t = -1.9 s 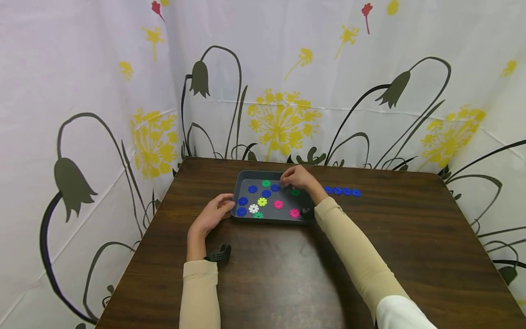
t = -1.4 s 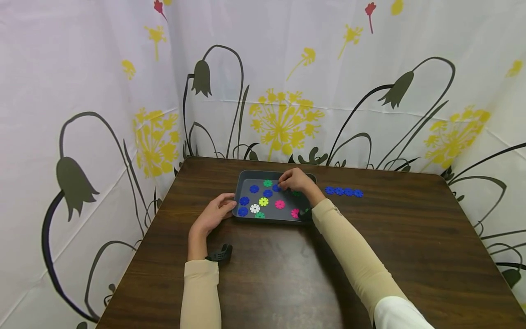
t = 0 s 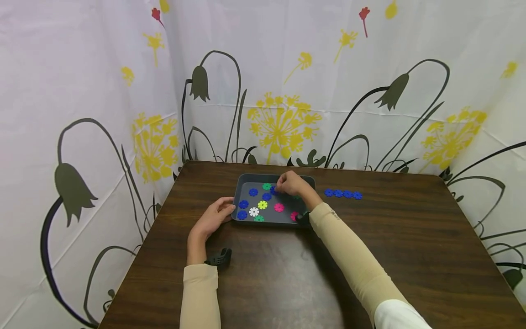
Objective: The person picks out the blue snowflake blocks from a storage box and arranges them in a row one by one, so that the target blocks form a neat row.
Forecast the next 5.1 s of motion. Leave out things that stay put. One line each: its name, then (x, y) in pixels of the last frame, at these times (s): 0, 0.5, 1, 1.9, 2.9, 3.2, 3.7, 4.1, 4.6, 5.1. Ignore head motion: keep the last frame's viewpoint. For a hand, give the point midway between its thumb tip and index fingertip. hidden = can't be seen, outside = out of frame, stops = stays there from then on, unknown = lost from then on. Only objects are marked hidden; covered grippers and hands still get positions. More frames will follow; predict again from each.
blue snowflake block: (274, 190) (279, 186) (291, 184) (329, 181) (368, 192) (369, 195) stops
right hand: (269, 189) (274, 185) (285, 183) (321, 179) (360, 191) (359, 193) (359, 195) (359, 195) (360, 193) (347, 188)

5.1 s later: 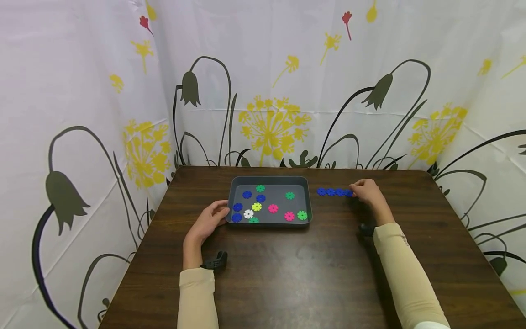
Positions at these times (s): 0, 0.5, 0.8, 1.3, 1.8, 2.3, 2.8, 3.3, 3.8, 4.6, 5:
blue snowflake block: (261, 198) (261, 198) (261, 198) (261, 198) (261, 198) (261, 198) (261, 198) (260, 198) (260, 198) (266, 194) (275, 189)
right hand: (339, 187) (316, 180) (301, 176) (280, 179) (264, 182) (257, 191) (252, 196) (254, 198) (255, 196) (261, 192) (269, 188)

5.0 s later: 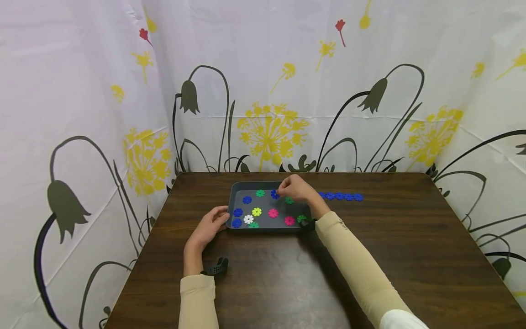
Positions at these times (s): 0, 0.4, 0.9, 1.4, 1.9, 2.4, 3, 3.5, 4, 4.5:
blue snowflake block: (275, 194) (288, 188) (307, 185) (328, 184) (344, 183) (360, 183) (371, 195) (369, 197) stops
right hand: (269, 193) (283, 187) (301, 184) (322, 183) (338, 183) (354, 187) (361, 195) (359, 197) (361, 195) (359, 193)

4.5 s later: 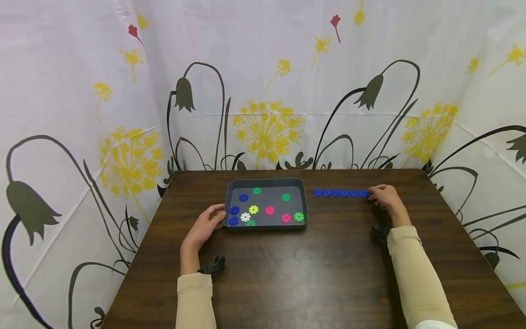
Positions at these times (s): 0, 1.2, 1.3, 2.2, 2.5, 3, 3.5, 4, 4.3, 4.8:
right hand: (356, 189) (323, 181) (320, 180) (286, 175) (273, 177) (256, 183) (242, 190) (235, 195) (233, 197) (234, 199)

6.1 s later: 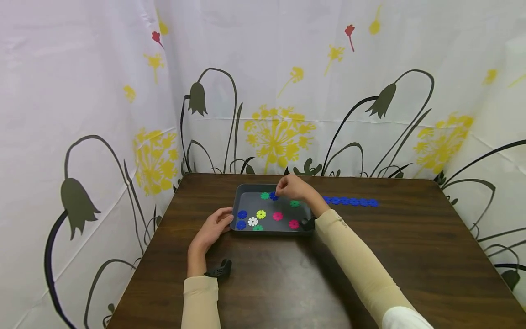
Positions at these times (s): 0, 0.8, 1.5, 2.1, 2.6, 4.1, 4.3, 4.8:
blue snowflake block: (274, 196) (307, 186) (344, 189) (369, 195) (383, 200) stops
right hand: (267, 194) (301, 184) (337, 189) (363, 195) (373, 201) (377, 199) (371, 201) (350, 197)

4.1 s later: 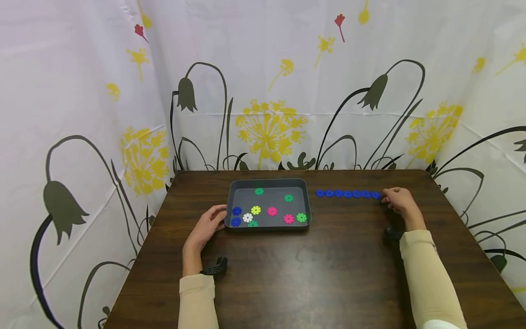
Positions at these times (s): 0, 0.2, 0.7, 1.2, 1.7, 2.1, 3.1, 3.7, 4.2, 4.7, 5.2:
right hand: (371, 191) (365, 193) (344, 190) (318, 186) (288, 186) (267, 194) (234, 209) (228, 210) (229, 209) (230, 207) (236, 203)

